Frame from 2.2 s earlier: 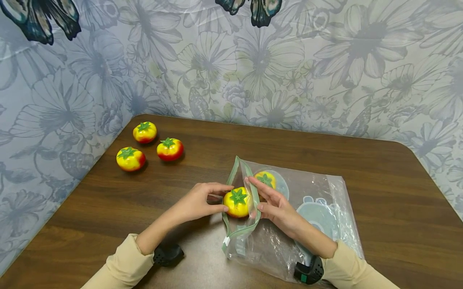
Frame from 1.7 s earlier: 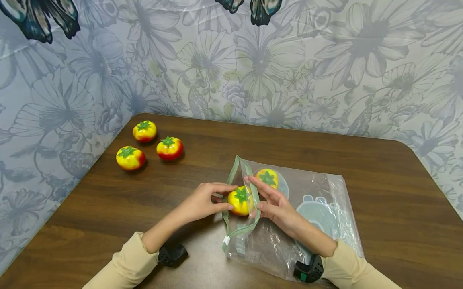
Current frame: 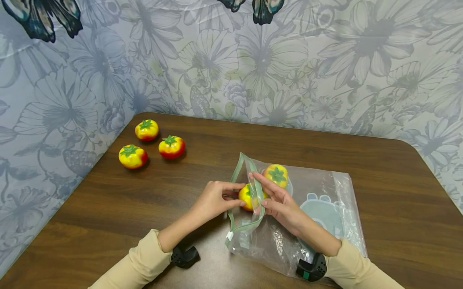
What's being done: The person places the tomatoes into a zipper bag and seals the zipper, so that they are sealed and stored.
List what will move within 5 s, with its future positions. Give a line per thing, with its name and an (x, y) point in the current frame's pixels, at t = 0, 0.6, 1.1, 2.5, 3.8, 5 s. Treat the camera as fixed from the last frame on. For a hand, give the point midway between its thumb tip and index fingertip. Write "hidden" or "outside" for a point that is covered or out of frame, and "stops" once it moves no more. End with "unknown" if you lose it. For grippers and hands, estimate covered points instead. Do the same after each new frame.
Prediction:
left hand: (245, 196) (239, 192) (242, 196) (201, 161) (169, 140) (172, 145)

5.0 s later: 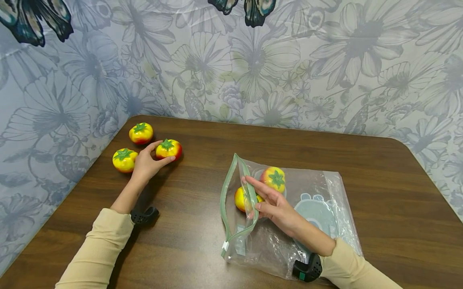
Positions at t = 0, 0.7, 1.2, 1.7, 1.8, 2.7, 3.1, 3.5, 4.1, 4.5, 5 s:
yellow-red tomato: (169, 151) (170, 152) (172, 152) (180, 154) (182, 155) (198, 170) (210, 181) (216, 189) (220, 199) (222, 200) (224, 201)
left hand: (165, 149) (166, 149) (169, 150) (178, 152) (180, 153) (196, 169) (208, 179) (214, 188) (220, 198) (221, 200) (224, 202)

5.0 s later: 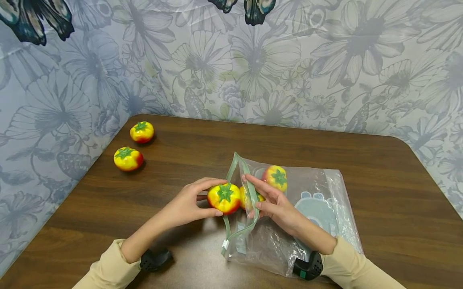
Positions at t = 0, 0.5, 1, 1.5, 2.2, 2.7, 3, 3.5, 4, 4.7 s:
yellow-red tomato: (275, 178) (275, 178) (279, 183) (281, 182) (285, 181) (287, 183) (287, 183) (287, 183) (287, 183) (295, 184)
yellow-red tomato: (252, 197) (254, 199) (254, 199) (257, 200) (264, 201) (268, 203) (269, 202) (269, 202) (269, 202) (280, 201)
yellow-red tomato: (224, 198) (226, 199) (226, 202) (228, 204) (233, 206) (237, 207) (238, 207) (237, 206) (237, 206) (246, 206)
left hand: (224, 199) (226, 200) (226, 202) (229, 204) (234, 207) (238, 208) (239, 208) (236, 206) (228, 203) (237, 204)

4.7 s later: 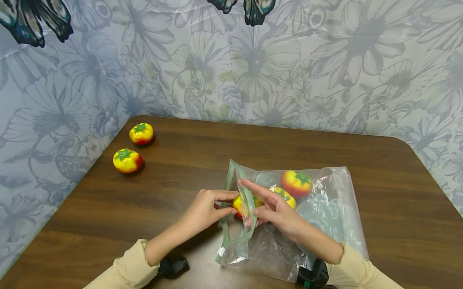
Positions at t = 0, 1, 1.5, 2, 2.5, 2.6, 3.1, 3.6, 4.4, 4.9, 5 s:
yellow-red tomato: (281, 201) (286, 204) stops
left hand: (238, 205) (242, 208) (245, 208) (227, 198) (185, 172) (175, 165) (136, 150) (115, 149) (119, 154) (125, 154) (125, 154)

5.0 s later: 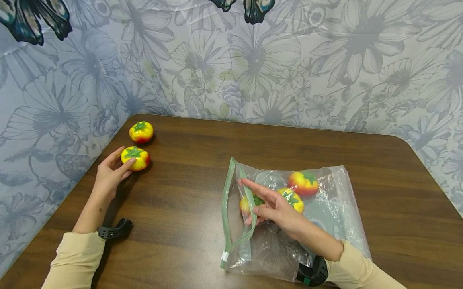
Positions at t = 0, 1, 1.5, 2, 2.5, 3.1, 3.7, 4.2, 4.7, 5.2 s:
yellow-red tomato: (255, 206) (255, 206) (255, 206) (255, 206) (255, 206) (255, 206) (255, 206) (255, 206) (259, 204) (260, 198)
yellow-red tomato: (135, 159) (146, 156) (167, 155) (187, 164) (210, 179) (226, 198) (226, 200) (227, 201) (229, 200) (228, 196)
left hand: (125, 153) (136, 149) (159, 149) (180, 157) (205, 173) (221, 191) (222, 194) (223, 195) (224, 192) (217, 193)

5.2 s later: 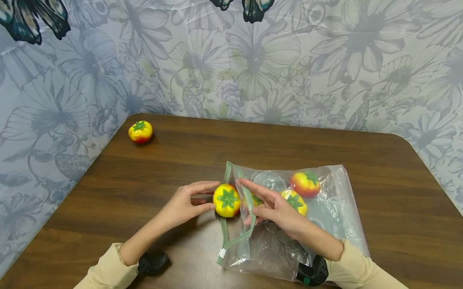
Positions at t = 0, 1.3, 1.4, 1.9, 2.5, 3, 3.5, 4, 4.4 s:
yellow-red tomato: (305, 184) (319, 187) stops
yellow-red tomato: (292, 205) (306, 209) stops
yellow-red tomato: (259, 201) (277, 190) stops
yellow-red tomato: (227, 201) (249, 204) stops
left hand: (216, 196) (238, 201) (238, 202) (240, 204) (220, 188) (184, 154) (146, 125) (131, 119) (132, 123)

